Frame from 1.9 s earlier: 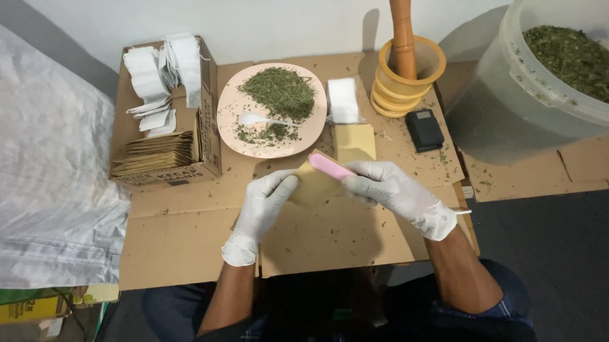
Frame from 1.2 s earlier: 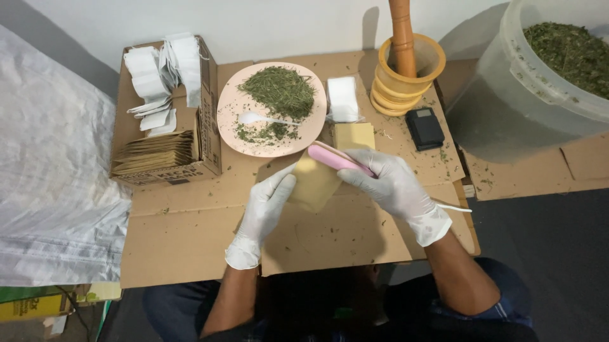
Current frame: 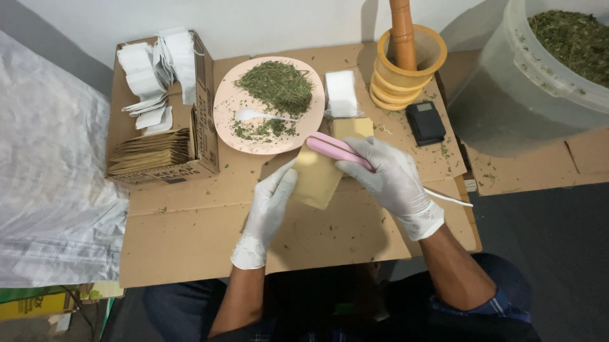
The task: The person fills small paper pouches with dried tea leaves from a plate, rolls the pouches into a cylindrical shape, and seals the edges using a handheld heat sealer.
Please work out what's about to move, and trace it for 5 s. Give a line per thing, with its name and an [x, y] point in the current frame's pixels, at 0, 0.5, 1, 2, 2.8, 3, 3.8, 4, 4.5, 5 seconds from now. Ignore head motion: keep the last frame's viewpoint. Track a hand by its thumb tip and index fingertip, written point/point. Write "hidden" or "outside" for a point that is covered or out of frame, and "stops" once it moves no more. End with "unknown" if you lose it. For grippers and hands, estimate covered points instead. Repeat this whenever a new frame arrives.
pink handheld heat sealer: [348, 155] [349, 154] [343, 154] [416, 145] [401, 168] [394, 173] stops
brown paper pouch: [318, 175] [317, 174] [313, 174] [282, 172] [257, 166] [252, 164] [251, 153] [255, 163] [241, 176] [111, 102]
left hand: [290, 171]/[303, 155] [292, 171]/[304, 155] [294, 167]/[305, 155] [260, 171]/[274, 159] [235, 174]/[253, 158] [230, 176]/[246, 154] [236, 176]/[243, 158] [204, 177]/[191, 150] [242, 192]/[239, 185] [87, 101]/[106, 100]
right hand: [340, 165]/[340, 141] [340, 164]/[341, 139] [335, 165]/[336, 140] [396, 151]/[419, 127] [387, 178]/[411, 158] [373, 167]/[408, 172] [275, 169]/[282, 158] [282, 168]/[284, 155] [241, 188]/[235, 174] [357, 183]/[356, 164]

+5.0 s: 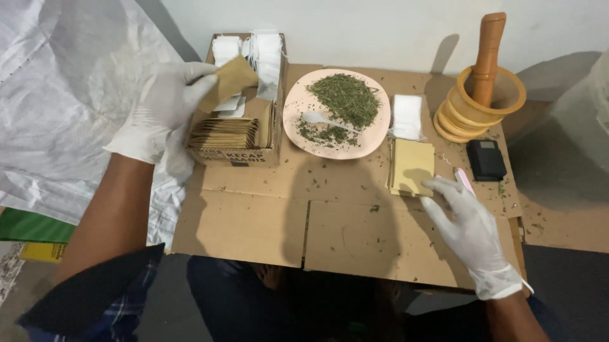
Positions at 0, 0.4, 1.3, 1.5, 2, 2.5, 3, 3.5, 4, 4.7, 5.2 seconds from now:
brown paper pouch: [226, 83] [240, 95] [240, 110] [240, 113] hidden hidden hidden hidden hidden hidden hidden
left hand: [210, 78]/[222, 81] [226, 89]/[232, 83] [230, 108]/[234, 104] [229, 110]/[235, 109] [254, 98]/[227, 112] [235, 80]/[235, 84] [247, 106]/[242, 85] [240, 93]/[234, 84] [233, 84]/[231, 73] [229, 93]/[232, 85] [238, 61]/[236, 63]
right hand: [426, 202]/[425, 185] [431, 215]/[427, 199] [420, 212]/[418, 201] [419, 211]/[416, 200] [427, 218]/[419, 210] [423, 214]/[416, 207] stops

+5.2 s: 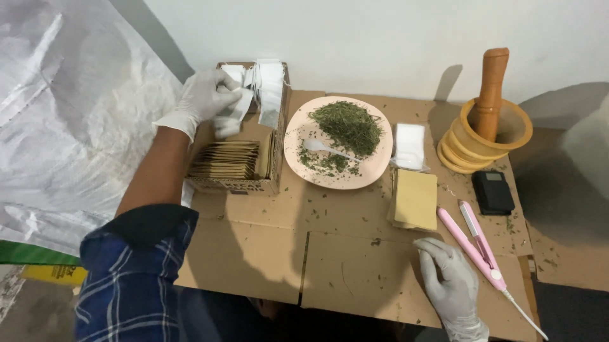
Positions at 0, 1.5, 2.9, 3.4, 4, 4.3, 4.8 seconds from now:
pink handheld heat sealer: [472, 246] [472, 246] [472, 246] [472, 246] [476, 245] [469, 241] [482, 279]
white tea bag with string: [238, 105] [351, 218] [388, 235] [378, 242] [353, 223] [359, 230] [393, 252]
left hand: [238, 92]/[236, 94] [366, 235]/[352, 193] [352, 273]/[354, 267] [372, 261]/[350, 209] [352, 231]/[343, 192] [354, 237]/[347, 198] [383, 254]/[385, 223]
right hand: [425, 252]/[417, 242] [349, 223]/[352, 210] [390, 230]/[395, 231] [380, 232]/[385, 229] [463, 241]/[489, 231] [455, 249]/[483, 232] [483, 295]/[459, 255]

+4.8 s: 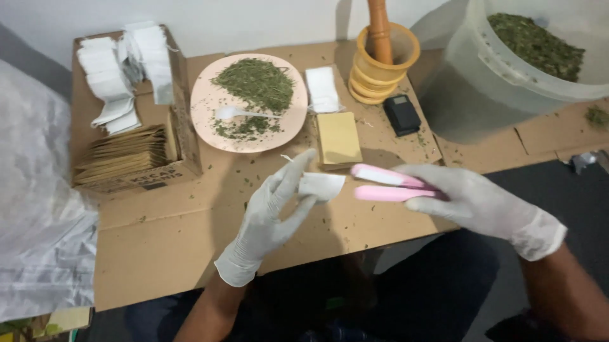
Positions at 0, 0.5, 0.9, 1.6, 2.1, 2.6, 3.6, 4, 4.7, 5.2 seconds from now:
pink handheld heat sealer: [404, 187] [357, 190] [352, 192] [345, 195] [336, 203] [332, 200] [329, 197] [329, 194] [328, 190] [320, 186]
white tea bag with string: [321, 186] [334, 183] [331, 184] [323, 189] [318, 198] [314, 197] [313, 196] [312, 193] [311, 196] [304, 197]
left hand: [314, 193]/[303, 160] [331, 202]/[326, 165] [328, 202]/[319, 166] [322, 210]/[311, 169] [310, 216]/[309, 188] [308, 213]/[307, 189] [310, 206]/[310, 185] [308, 206]/[307, 183] [301, 202]/[275, 151] [308, 202]/[304, 189]
right hand: [407, 201]/[383, 174] [359, 205]/[346, 173] [353, 202]/[339, 175] [350, 205]/[334, 182] [346, 211]/[327, 188] [338, 209]/[327, 187] [332, 209]/[322, 185] [331, 206]/[320, 186] [329, 200]/[321, 178] [317, 193]/[320, 198]

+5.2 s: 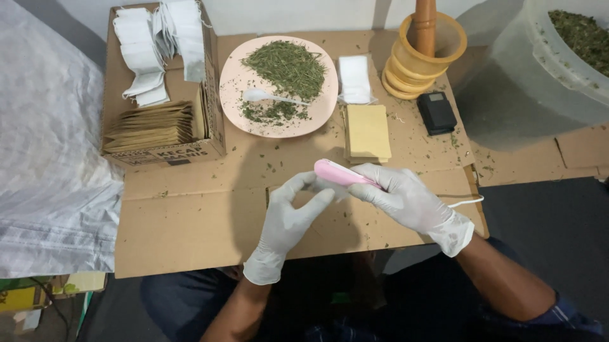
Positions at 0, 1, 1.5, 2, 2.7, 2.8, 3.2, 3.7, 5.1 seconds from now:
pink handheld heat sealer: [352, 178] [355, 173] stops
left hand: [335, 193]/[331, 180] [332, 179]/[331, 184] [333, 179]/[335, 183] [328, 178]/[331, 177] [329, 182]/[333, 173] [330, 184]/[334, 175] [330, 185]/[332, 176] [332, 186]/[334, 175] [326, 187]/[334, 177]
right hand: [346, 185]/[348, 190] [350, 176]/[357, 196] [350, 174]/[355, 193] [354, 172]/[361, 192] stops

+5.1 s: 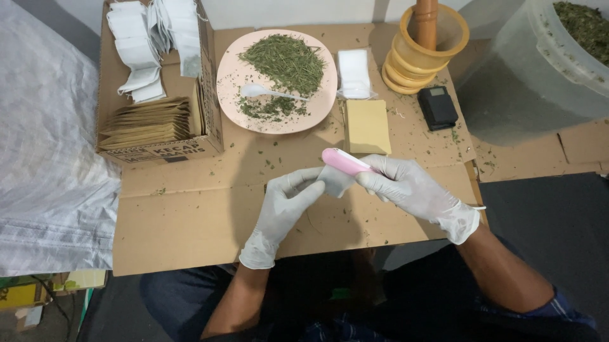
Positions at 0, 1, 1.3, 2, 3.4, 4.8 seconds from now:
pink handheld heat sealer: [356, 166] [358, 170] [388, 144] [416, 144] [425, 157] [425, 157]
white tea bag with string: [336, 181] [338, 187] [327, 168] [320, 162] [323, 164] [329, 170]
brown paper pouch: [367, 126] [367, 126] [367, 126] [367, 126] [369, 117] [327, 201]
left hand: [324, 183]/[333, 173] [330, 180]/[336, 182] [319, 173]/[323, 173] [312, 167]/[315, 166] [315, 173]/[319, 168] [323, 175]/[329, 172]
right hand: [354, 172]/[359, 188] [352, 180]/[341, 170] [380, 161]/[384, 139] [405, 153]/[425, 132] [399, 103]/[395, 99] [338, 171]/[326, 144]

